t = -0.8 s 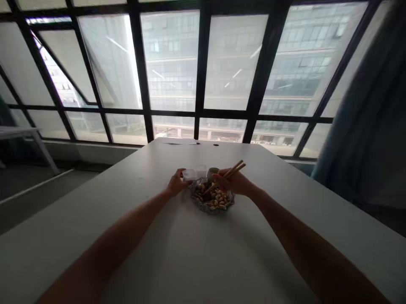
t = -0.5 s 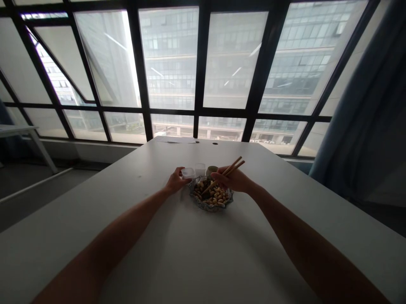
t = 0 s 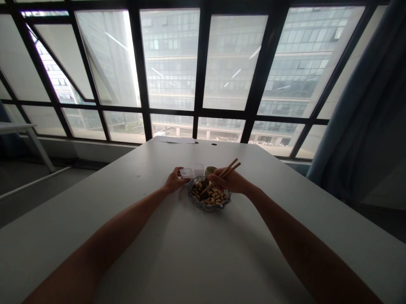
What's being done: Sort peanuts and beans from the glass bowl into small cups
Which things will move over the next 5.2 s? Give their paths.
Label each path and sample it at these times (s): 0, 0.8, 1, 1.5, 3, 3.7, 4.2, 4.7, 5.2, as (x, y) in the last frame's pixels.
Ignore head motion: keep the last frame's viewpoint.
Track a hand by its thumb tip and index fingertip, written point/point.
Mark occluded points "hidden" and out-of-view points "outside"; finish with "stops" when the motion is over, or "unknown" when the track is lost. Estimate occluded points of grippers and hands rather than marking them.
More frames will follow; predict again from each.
pair of wooden chopsticks: (222, 175) (229, 168) (232, 167) (234, 167) (236, 165) (225, 173) (214, 178) (224, 175) (224, 174)
right hand: (206, 178)/(214, 184) (218, 160)/(222, 173) (221, 158)/(225, 170) (221, 161)/(225, 172) (223, 161)/(228, 172) (216, 166)/(215, 174) (205, 174)/(206, 179) (212, 167)/(216, 180) (211, 169)/(216, 180)

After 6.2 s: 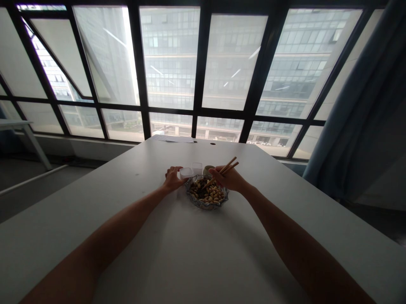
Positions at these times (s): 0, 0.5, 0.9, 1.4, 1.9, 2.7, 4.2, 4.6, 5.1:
pair of wooden chopsticks: (221, 173) (225, 171) (224, 172) (226, 170) (229, 165) (221, 172) (227, 174) (221, 175) (222, 174)
right hand: (209, 170)/(216, 180) (212, 166)/(218, 177) (210, 170)/(218, 180) (213, 165)/(218, 177) (221, 156)/(221, 169) (212, 164)/(211, 175) (212, 176)/(221, 184) (207, 172)/(214, 182) (208, 171)/(217, 180)

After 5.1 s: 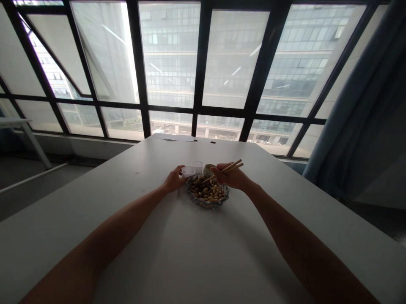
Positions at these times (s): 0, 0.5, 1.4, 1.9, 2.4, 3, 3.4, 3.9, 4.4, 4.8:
pair of wooden chopsticks: (222, 172) (224, 170) (228, 167) (220, 173) (222, 172) (223, 171) (225, 168) (230, 166) (222, 170) (222, 171)
right hand: (209, 170)/(217, 179) (210, 168)/(218, 176) (218, 161)/(221, 172) (212, 166)/(213, 175) unknown

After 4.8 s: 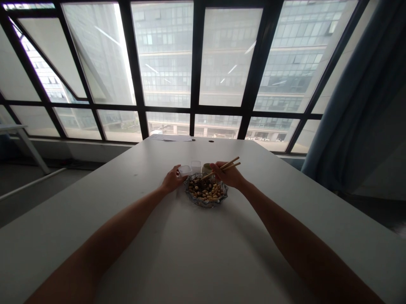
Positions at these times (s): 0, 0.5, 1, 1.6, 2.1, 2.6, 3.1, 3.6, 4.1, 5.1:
pair of wooden chopsticks: (220, 170) (224, 166) (226, 166) (225, 167) (234, 165) (238, 164) (239, 163) (237, 165) (232, 164) hidden
small clear plastic cup: (196, 167) (196, 167) (196, 167) (196, 167) (196, 167) (196, 167) (197, 166) (201, 157) (199, 158) hidden
left hand: (186, 177)/(181, 165) (186, 177)/(181, 165) (186, 176)/(180, 165) (186, 176)/(179, 165) (184, 174)/(179, 163) (198, 169)/(196, 159) (197, 171)/(199, 159) (198, 165)/(204, 148) (200, 165)/(199, 148) (212, 168)/(209, 158)
right hand: (209, 164)/(215, 175) (215, 160)/(217, 172) (218, 158)/(219, 170) (214, 162)/(217, 172) (229, 152)/(230, 164) (235, 152)/(235, 163) (235, 150)/(233, 164) (232, 155)/(227, 164) (225, 154)/(222, 164) unknown

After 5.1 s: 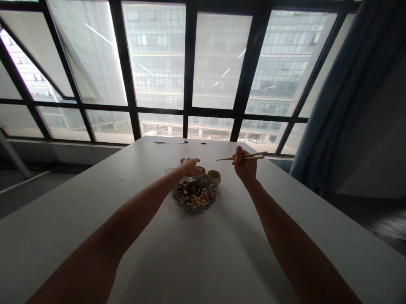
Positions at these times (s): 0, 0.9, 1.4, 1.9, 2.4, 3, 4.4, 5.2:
pair of wooden chopsticks: hidden (250, 157) (252, 157) (237, 161) (221, 165) (215, 168) (239, 155) (234, 159)
small clear plastic cup: hidden (183, 172) (183, 172) (183, 171) (196, 162) (199, 168) (187, 158) hidden
small beige ceramic cup: (214, 177) (220, 171) (217, 177) stops
left hand: (202, 171)/(200, 161) (215, 177)/(226, 159) (220, 182)/(217, 162) (187, 173)/(187, 159) (194, 168)/(200, 152) (195, 170)/(205, 157) (189, 163)/(187, 149) (200, 176)/(202, 164)

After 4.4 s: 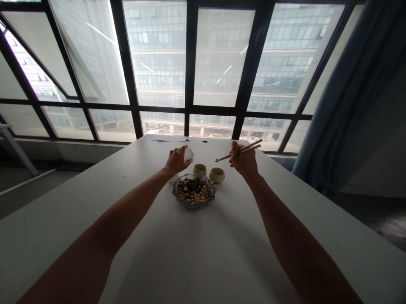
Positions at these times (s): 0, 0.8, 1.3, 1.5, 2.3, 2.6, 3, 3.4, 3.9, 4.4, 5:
pair of wooden chopsticks: (239, 152) (233, 156) (234, 155) (232, 157) (223, 163) (221, 161) (210, 156) (208, 170) (211, 167) (213, 167) (215, 164)
small clear plastic cup: (188, 155) hidden hidden hidden (184, 168) stops
left hand: (190, 160)/(188, 147) (201, 173)/(203, 162) (202, 171)/(207, 157) (202, 172)/(201, 157) (177, 175)/(171, 163) (177, 177)/(170, 164) (178, 177)/(172, 165) (177, 177)/(170, 165) (177, 177)/(170, 165) (176, 177)/(170, 165) (173, 177)/(168, 162)
right hand: (230, 139)/(229, 154) (227, 144)/(226, 161) (228, 142)/(226, 160) (223, 144)/(224, 163) (213, 151)/(217, 169) (219, 146)/(213, 160) (206, 146)/(203, 158) (199, 161)/(203, 175) (200, 160)/(205, 170) (201, 160)/(208, 172) (204, 157)/(209, 170)

